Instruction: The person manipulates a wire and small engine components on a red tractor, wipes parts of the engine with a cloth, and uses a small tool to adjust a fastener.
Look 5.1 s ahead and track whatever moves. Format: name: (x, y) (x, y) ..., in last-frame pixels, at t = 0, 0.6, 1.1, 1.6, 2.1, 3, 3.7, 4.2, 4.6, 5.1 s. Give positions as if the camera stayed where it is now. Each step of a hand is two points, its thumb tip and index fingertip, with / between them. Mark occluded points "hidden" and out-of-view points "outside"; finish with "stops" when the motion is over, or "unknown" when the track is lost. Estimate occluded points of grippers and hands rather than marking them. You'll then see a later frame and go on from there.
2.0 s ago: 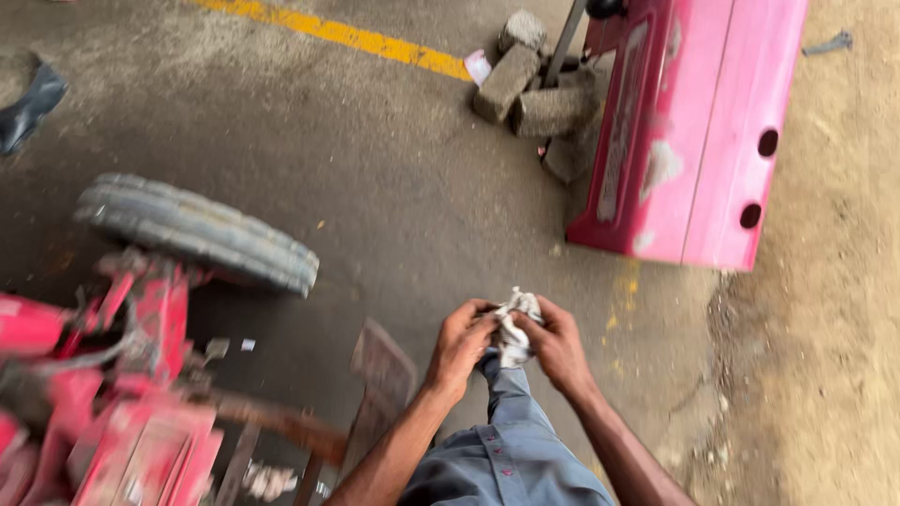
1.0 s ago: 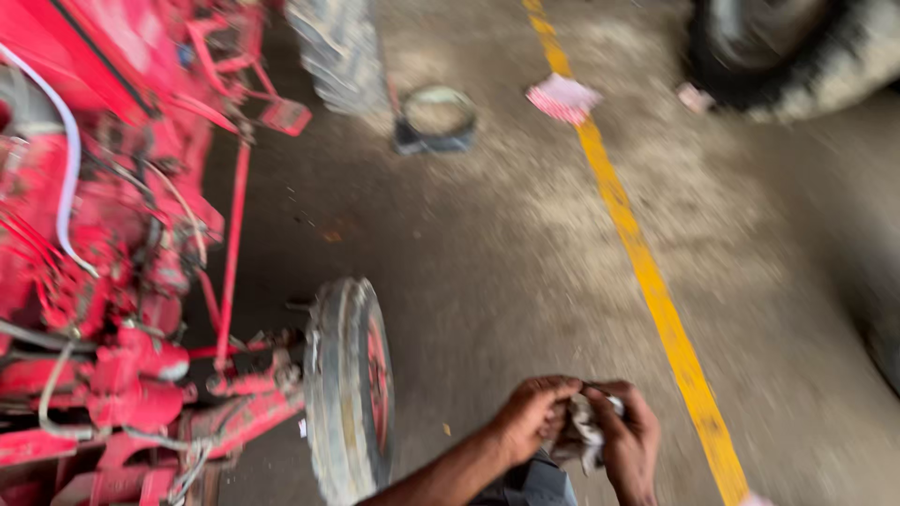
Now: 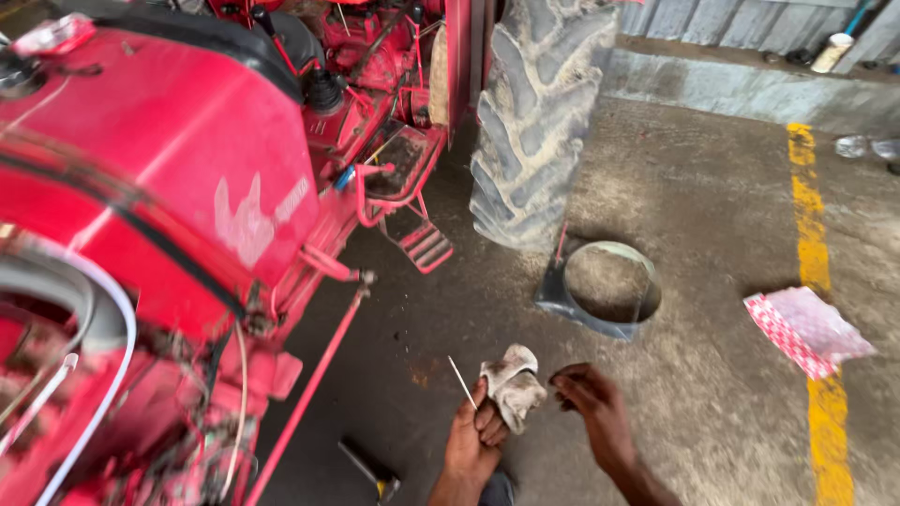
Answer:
stained white cloth: (513, 385) (395, 255) (385, 233) (386, 237) (394, 305) outside outside stops
thin metal wire pick: (463, 382) (347, 208) (344, 200) (341, 192) (378, 301) outside outside outside outside outside
left hand: (476, 389)/(483, 406) (359, 208)/(363, 215) (347, 171)/(353, 171) (354, 186)/(365, 188) (395, 301)/(401, 292) outside outside outside outside outside
right hand: (567, 375)/(560, 381) (399, 150)/(396, 149) (281, 204)/(282, 205) (307, 157)/(308, 163) (387, 247)/(371, 258) outside outside outside (122, 492)/(122, 487) outside

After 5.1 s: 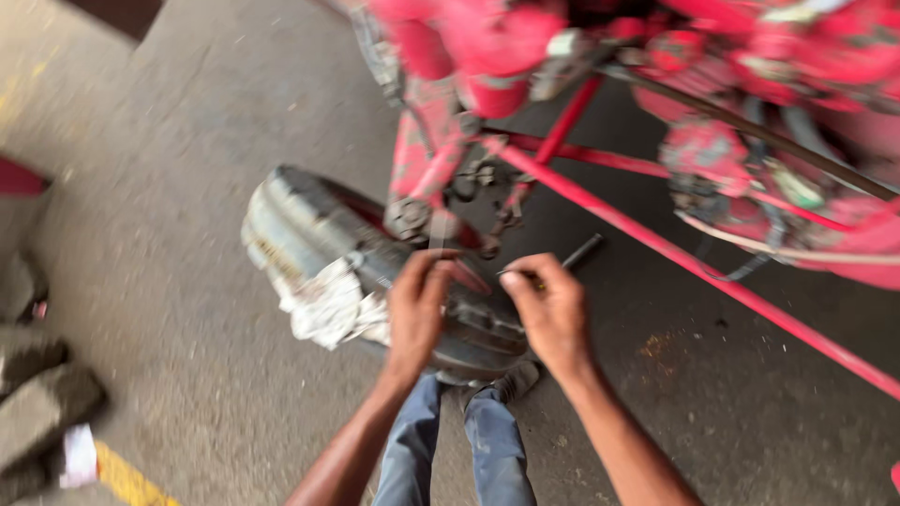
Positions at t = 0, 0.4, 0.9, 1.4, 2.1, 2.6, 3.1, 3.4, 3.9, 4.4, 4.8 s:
stained white cloth: (335, 306) (368, 328) (352, 350) (462, 322) (670, 232) (647, 253) (679, 167) (666, 172) (658, 177) (638, 181) (633, 179)
thin metal wire pick: (439, 233) (430, 238) (418, 246) (401, 256) (714, 107) (694, 114) hidden hidden hidden hidden hidden
small dark cap nut: (503, 274) hidden hidden hidden (364, 289) stops
left hand: (445, 262)/(453, 251) (323, 322)/(316, 326) (261, 382)/(278, 379) (416, 307)/(418, 320) (643, 110)/(686, 88) (651, 93)/(658, 91) (661, 98)/(661, 87) stops
right hand: (510, 277)/(510, 274) (363, 278)/(367, 272) (350, 284)/(358, 278) (442, 334)/(443, 315) (827, 117)/(835, 117) (821, 112)/(835, 113) (796, 115)/(811, 106) (783, 121)/(803, 112) (783, 119)/(800, 110) (771, 117)/(782, 104) (758, 107)/(763, 104)

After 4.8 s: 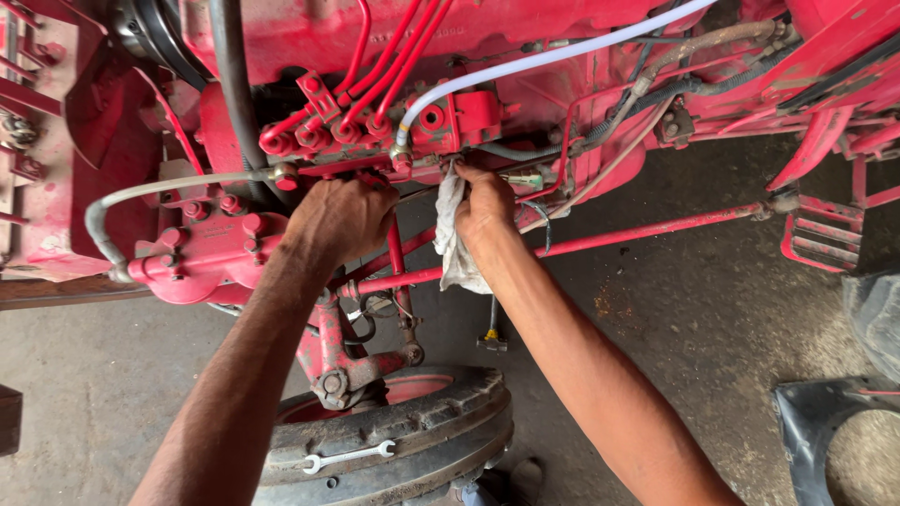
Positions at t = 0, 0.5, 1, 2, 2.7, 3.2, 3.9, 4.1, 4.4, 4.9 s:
stained white cloth: (454, 236) (457, 238) (455, 233) (456, 246) (457, 237) (463, 244) (485, 273) (481, 263) (482, 255) (483, 242)
thin metal wire pick: hidden hidden hidden hidden hidden hidden (485, 200) (505, 196) (480, 179) hidden
left hand: (389, 213)/(383, 208) (389, 214)/(383, 208) (387, 214)/(383, 206) (387, 213)/(382, 207) (390, 211)/(382, 204) (391, 208)/(386, 198) (475, 233)/(473, 227) (472, 213)/(475, 204) (466, 192)/(444, 168) (463, 187)/(458, 179)
right hand: (462, 161)/(463, 157) (466, 161)/(462, 158) (472, 158)/(477, 153) (469, 163)/(474, 162) (471, 159)/(472, 157) (455, 156)/(467, 155) (487, 220)/(476, 217) (513, 186)/(505, 183) (492, 194)/(481, 190) (520, 191)/(509, 178)

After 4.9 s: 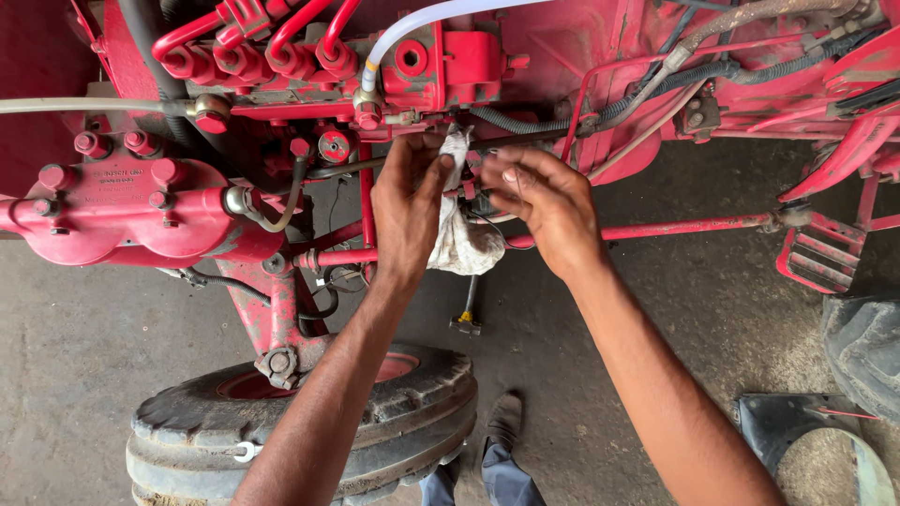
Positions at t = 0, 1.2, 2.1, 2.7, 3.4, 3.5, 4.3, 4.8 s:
thin metal wire pick: hidden (479, 170) (470, 144) stops
left hand: (444, 155)/(439, 145) (432, 155)/(449, 116) stops
right hand: (512, 169)/(501, 151) (492, 203)/(482, 212) (482, 170)/(476, 178) (493, 178)/(485, 186) (481, 172)/(475, 179) (484, 173)/(476, 182) (482, 181)/(473, 188) (482, 169)/(473, 181)

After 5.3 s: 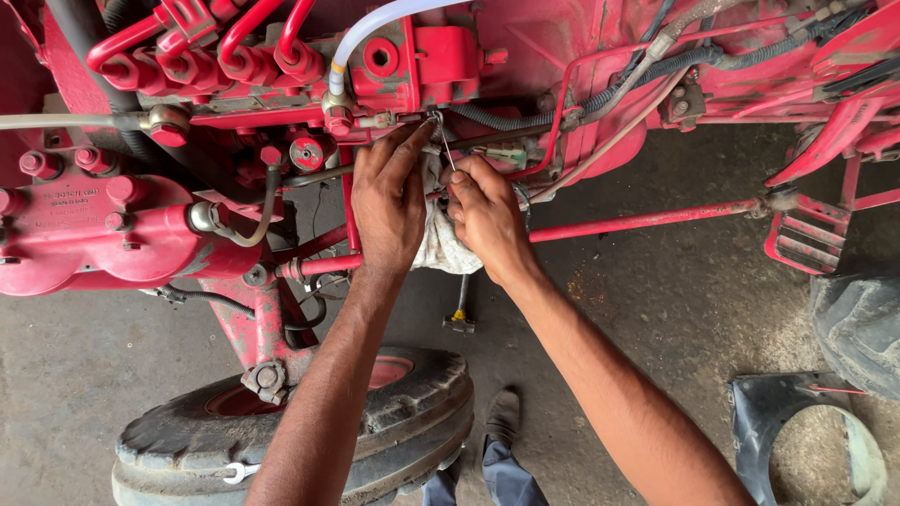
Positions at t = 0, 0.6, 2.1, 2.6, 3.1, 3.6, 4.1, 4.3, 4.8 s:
stained white cloth: (444, 242) (438, 258) (432, 258) (446, 256) (427, 260) (434, 264) (435, 252) (434, 254) (443, 261)
thin metal wire pick: (447, 149) (437, 129) hidden hidden hidden hidden hidden hidden hidden
left hand: (414, 164)/(429, 121) (438, 140)/(424, 131) (440, 131)/(432, 130) (424, 132)/(413, 141) (435, 134)/(426, 131) (425, 133)/(416, 132) (426, 131)/(417, 131) (432, 126)/(420, 134) (435, 128)/(422, 128)
right hand: (454, 175)/(445, 185) (441, 184)/(425, 180) (444, 176)/(429, 181) (439, 183)/(421, 177) (440, 178)/(424, 167) (436, 170)/(418, 169) (446, 182)/(435, 176) (442, 182)/(432, 176) (441, 186)/(423, 174)

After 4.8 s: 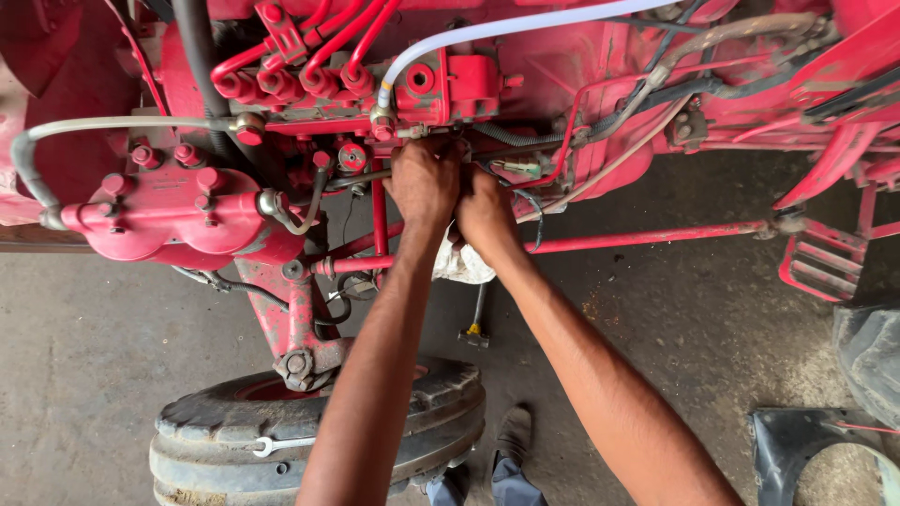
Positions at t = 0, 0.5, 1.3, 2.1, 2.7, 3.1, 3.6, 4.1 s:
stained white cloth: (461, 260) (456, 240) (472, 239) (471, 250) (475, 239) stops
thin metal wire pick: hidden (499, 188) (518, 188) (505, 192) (520, 194) (541, 198) (529, 146) (526, 141)
left hand: (458, 142)/(447, 142) (420, 162)/(427, 169) (472, 188)/(464, 144) (468, 179)/(488, 140) (469, 186)/(450, 140) (469, 186)/(464, 140) (462, 172)/(451, 147) (455, 136)/(445, 158)
right hand: (461, 193)/(446, 182) (502, 218)/(484, 215) (522, 214)/(502, 216) (511, 218)/(492, 220) (525, 218)/(508, 220) (539, 199)/(526, 199) (534, 150)/(535, 145) (533, 144)/(536, 139)

